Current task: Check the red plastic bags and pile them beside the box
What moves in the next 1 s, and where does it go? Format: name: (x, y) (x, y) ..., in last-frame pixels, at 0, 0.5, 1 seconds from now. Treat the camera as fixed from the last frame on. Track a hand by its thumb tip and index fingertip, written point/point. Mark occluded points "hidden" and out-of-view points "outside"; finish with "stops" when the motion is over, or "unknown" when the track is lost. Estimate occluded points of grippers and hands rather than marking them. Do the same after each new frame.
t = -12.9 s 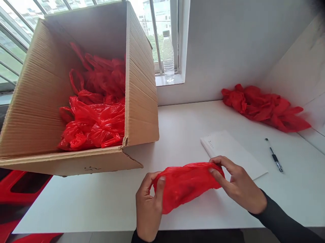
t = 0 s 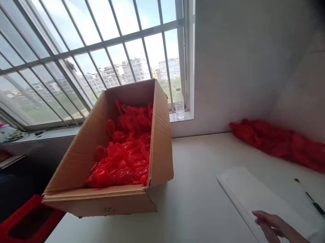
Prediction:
white notebook: (262, 201) (269, 208) (232, 228)
black and clear pen: (311, 198) (291, 206) (269, 214)

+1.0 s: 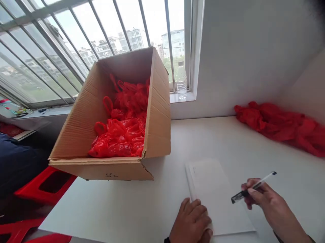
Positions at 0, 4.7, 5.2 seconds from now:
white notebook: (217, 196) (207, 201) (207, 201)
black and clear pen: (254, 187) (253, 159) (254, 159)
right hand: (245, 192)/(244, 195) (237, 157)/(236, 159) (238, 157)/(237, 159)

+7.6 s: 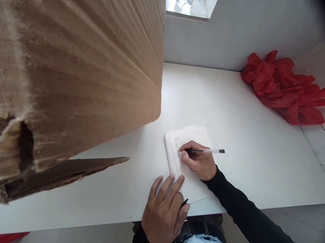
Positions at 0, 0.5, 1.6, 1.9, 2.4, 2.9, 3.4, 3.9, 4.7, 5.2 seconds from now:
white notebook: (189, 170) (189, 170) (189, 170) (189, 170) (189, 170) (189, 170) (189, 170) (189, 170) (205, 154) (208, 161)
black and clear pen: (201, 151) (201, 150) (205, 150) (206, 149) hidden hidden (281, 217) (291, 221) (271, 148) (272, 148)
pen cap with black clip: (184, 202) (184, 202) (185, 201) (186, 201) (185, 215) (211, 214) (235, 228) (250, 237) (271, 165) (274, 163)
left hand: (186, 203)/(185, 202) (186, 202)/(184, 201) (186, 201)/(184, 201) (185, 201)/(184, 201) (181, 202)/(183, 203) (189, 194)/(195, 196) (199, 201)/(204, 200) (209, 212)/(215, 209) (187, 187)/(196, 174) (186, 196)/(195, 187)
right hand: (184, 154)/(181, 153) (184, 154)/(180, 153) (185, 154)/(182, 153) (185, 154)/(181, 153) (203, 160)/(197, 160) (212, 186)/(206, 187) (208, 195)/(202, 200) (216, 196)/(185, 200) (235, 142)/(238, 145) (260, 120)/(264, 117)

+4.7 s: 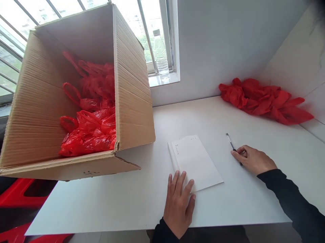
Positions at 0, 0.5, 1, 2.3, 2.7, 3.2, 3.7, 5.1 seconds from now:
red plastic bag: hidden (290, 114) (277, 109) (194, 185) (192, 183) (193, 188) (191, 186) (187, 186)
white notebook: (194, 162) (192, 165) (188, 142) stops
left hand: (190, 194)/(194, 181) (189, 202)/(196, 194) (186, 200)/(195, 189) (171, 179)/(173, 167) (182, 185)/(184, 182) (182, 193)/(184, 193) (165, 185)/(167, 186) (168, 199)/(167, 200)
right hand: (232, 152)/(239, 155) (248, 128)/(254, 125) (280, 110)/(285, 108) (220, 169)/(215, 169) (215, 176)/(209, 163) (209, 179)/(206, 182) (219, 173)/(219, 176) (209, 192)/(210, 203)

